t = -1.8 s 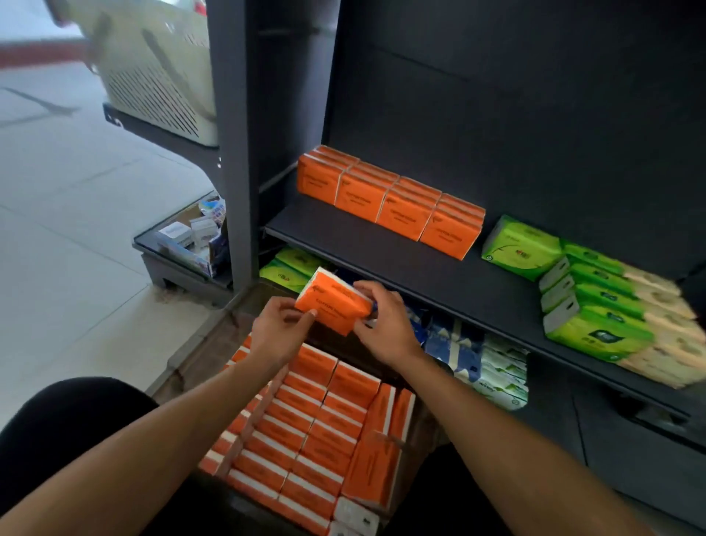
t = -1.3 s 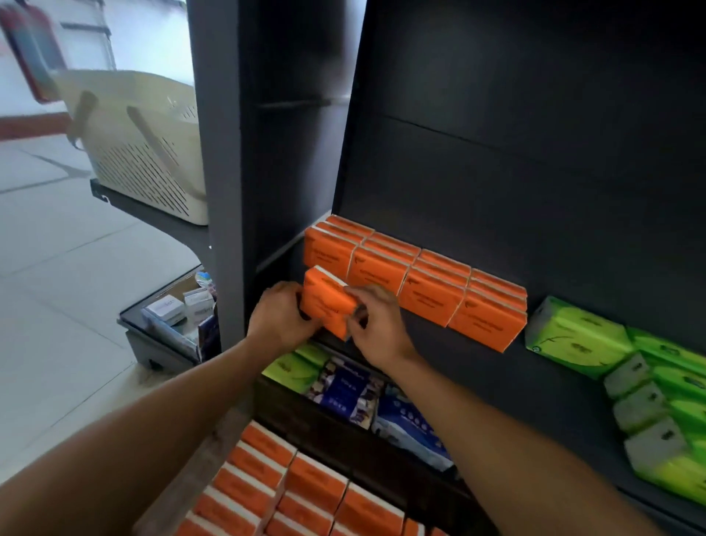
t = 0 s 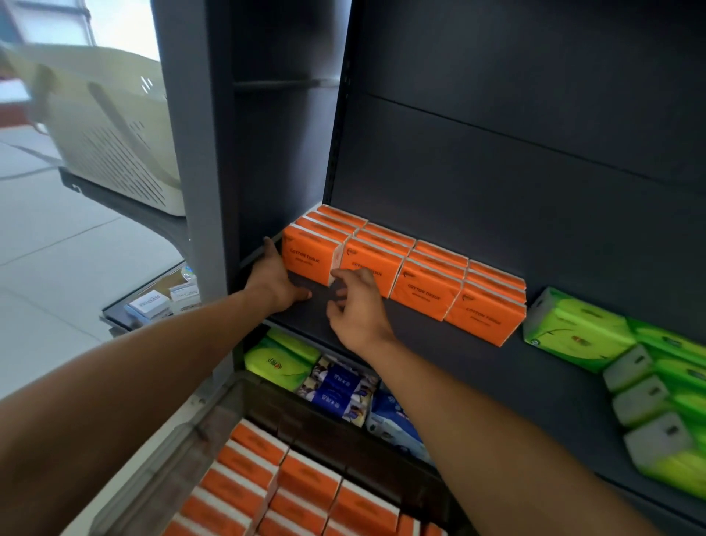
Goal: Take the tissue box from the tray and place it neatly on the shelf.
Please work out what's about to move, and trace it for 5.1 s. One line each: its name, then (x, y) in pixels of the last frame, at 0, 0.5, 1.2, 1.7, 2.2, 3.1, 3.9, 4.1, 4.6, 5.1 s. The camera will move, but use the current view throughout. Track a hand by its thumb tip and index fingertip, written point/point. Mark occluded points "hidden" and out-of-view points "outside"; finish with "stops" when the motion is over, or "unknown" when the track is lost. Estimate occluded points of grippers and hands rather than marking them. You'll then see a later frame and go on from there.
orange tissue pack: outside outside outside outside outside (356, 377) (359, 275) stops
left hand: (312, 295)/(263, 235) (257, 483)/(253, 451) outside outside outside (320, 352)/(326, 334) (326, 278)/(322, 253) (318, 284)/(319, 255) (305, 350)/(310, 343) outside
right hand: (332, 303)/(331, 270) (331, 490)/(327, 483) outside outside outside (361, 395)/(391, 345) (372, 288)/(382, 265) (373, 288)/(385, 260) (373, 352)/(376, 352) outside

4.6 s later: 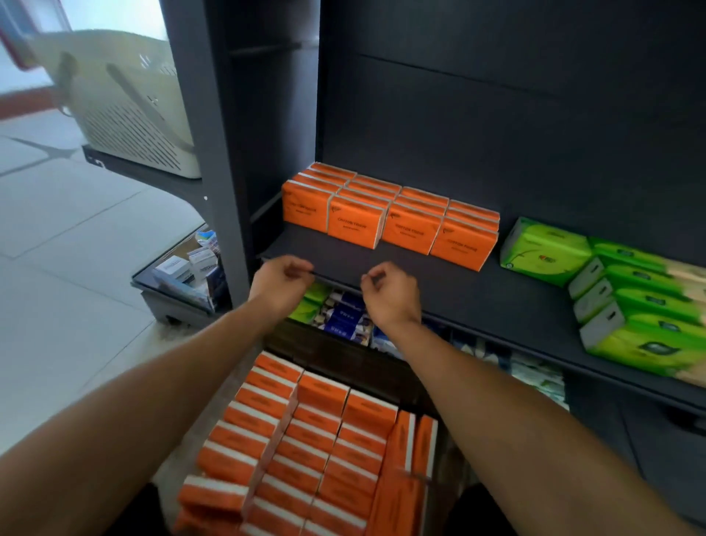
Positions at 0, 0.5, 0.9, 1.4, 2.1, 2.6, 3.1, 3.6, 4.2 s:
orange tissue pack: (213, 494) (213, 494) (220, 516) (285, 503) (364, 371) (411, 243) (402, 236) stops
left hand: (311, 277)/(314, 271) (261, 484)/(230, 458) (257, 497)/(210, 454) (311, 466)/(267, 447) (324, 325)/(332, 340) (386, 235)/(369, 216) (374, 245)/(363, 219) (334, 284)/(337, 271) (256, 467)/(226, 423)
right hand: (366, 274)/(369, 275) (337, 479)/(336, 481) (343, 502)/(341, 507) (318, 514)/(330, 466) (381, 377)/(384, 344) (426, 256)/(431, 228) (422, 248)/(425, 224) (406, 281)/(428, 254) (342, 492)/(345, 493)

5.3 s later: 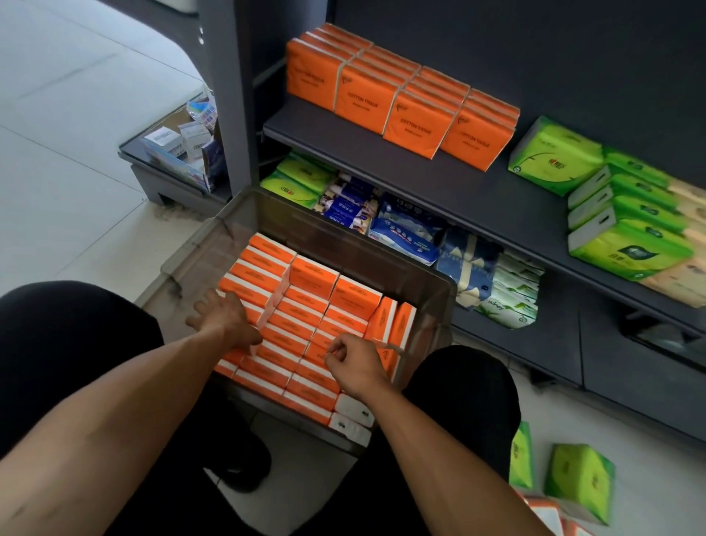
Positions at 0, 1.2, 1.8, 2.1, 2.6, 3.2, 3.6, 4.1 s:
orange tissue pack: (228, 332) (418, 185) (468, 146) stops
orange tissue pack: (245, 311) (245, 311) (245, 311) (245, 311) (245, 311) (240, 306) (238, 301) (314, 299)
left hand: (260, 340)/(231, 299) (391, 171)/(393, 160) (357, 195)/(367, 186) (350, 204)/(358, 199) (270, 277)/(255, 274) (265, 319)/(228, 288) (267, 320)/(229, 272) (338, 275)/(310, 252)
right hand: (329, 354)/(326, 352) (425, 199)/(442, 169) (476, 154)/(493, 132) (477, 157)/(507, 134) (421, 230)/(427, 231) (340, 333)/(342, 331) (338, 338)/(338, 335) (320, 315)/(345, 265)

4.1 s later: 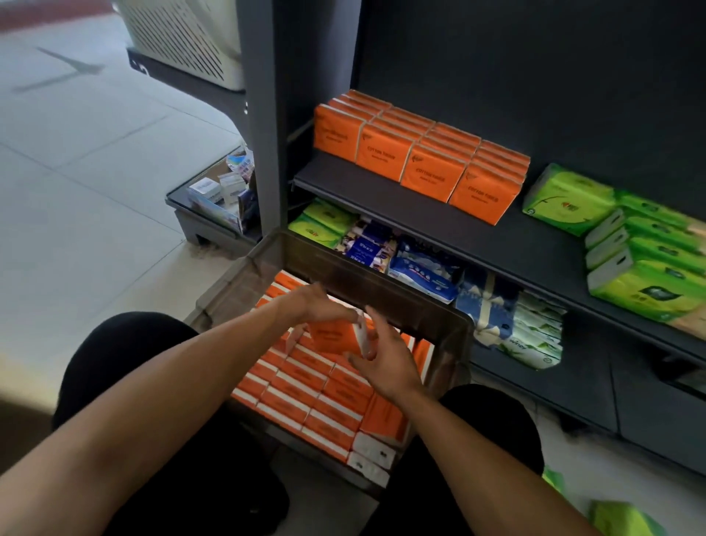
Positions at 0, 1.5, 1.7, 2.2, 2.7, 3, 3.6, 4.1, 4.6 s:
orange tissue pack: (336, 335) (331, 143) stops
orange tissue pack: (272, 327) (272, 327) (272, 327) (272, 327) (272, 327) (270, 329) (266, 335) (300, 366) (308, 373)
left hand: (359, 312)/(333, 291) (313, 167)/(299, 159) (316, 168)/(303, 160) (317, 169)/(304, 164) (315, 190)/(313, 189) (300, 277)/(287, 274) (292, 344)/(266, 312) (320, 354)/(288, 318) (297, 378)/(289, 363)
right hand: (342, 350)/(366, 303) (349, 154)/(353, 128) (350, 152)/(353, 125) (346, 151)/(351, 124) (347, 165)/(362, 133) (348, 240)/(360, 222) (350, 348)/(360, 326) (336, 365)/(342, 337) (332, 406)/(330, 367)

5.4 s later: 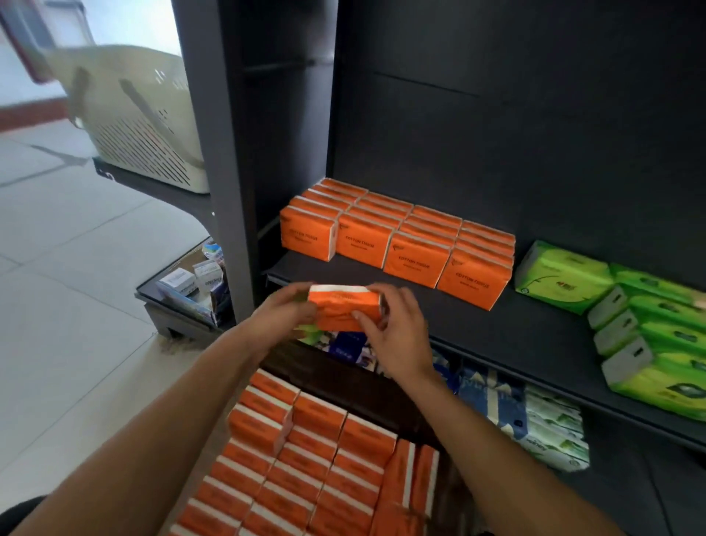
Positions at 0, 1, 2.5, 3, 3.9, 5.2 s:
orange tissue pack: (345, 307) (356, 246) stops
orange tissue pack: (255, 430) (255, 430) (256, 428) (345, 429) (417, 274) (411, 270)
left hand: (323, 310)/(323, 292) (317, 239)/(270, 196) (267, 432)/(278, 415) (339, 424)/(354, 404) (400, 283)/(400, 256) (305, 408)/(310, 402)
right hand: (356, 312)/(367, 288) (369, 267)/(392, 231) (340, 492)/(335, 484) (352, 454)/(369, 402) (423, 291)/(442, 274) (352, 436)/(350, 432)

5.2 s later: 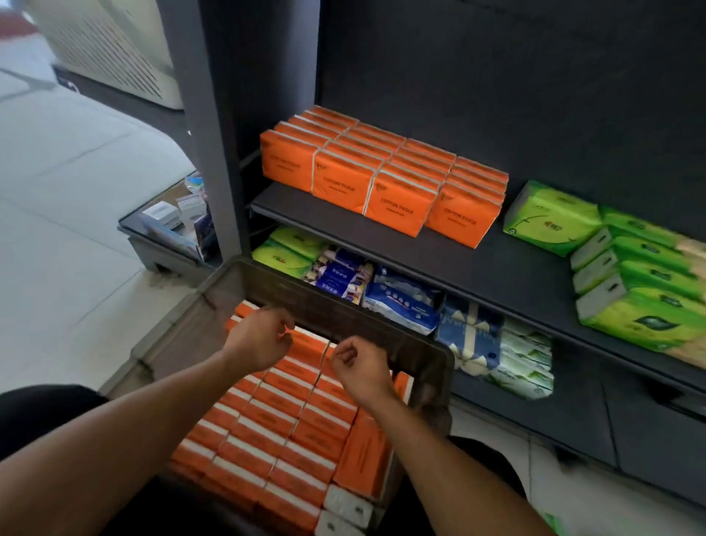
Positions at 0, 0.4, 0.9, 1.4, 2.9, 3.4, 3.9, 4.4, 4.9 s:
orange tissue pack: (234, 324) (252, 339) (249, 354) (322, 356) (458, 226) stops
orange tissue pack: (246, 311) (246, 311) (246, 311) (246, 311) (246, 311) (246, 311) (246, 311) (269, 318) (274, 315)
left hand: (288, 334)/(293, 328) (246, 364)/(257, 353) (259, 362)/(257, 361) (316, 362)/(328, 355) (446, 265)/(450, 232) (426, 300)/(428, 281) (310, 389)/(316, 373) (243, 327)/(265, 305) (262, 329)/(269, 310)
right hand: (333, 359)/(331, 355) (322, 396)/(319, 394) (319, 407)/(318, 402) (341, 379)/(361, 333) (478, 257)/(501, 204) (443, 312)/(440, 302) (389, 407)/(379, 397) (313, 396)/(308, 389) (310, 343)/(309, 316)

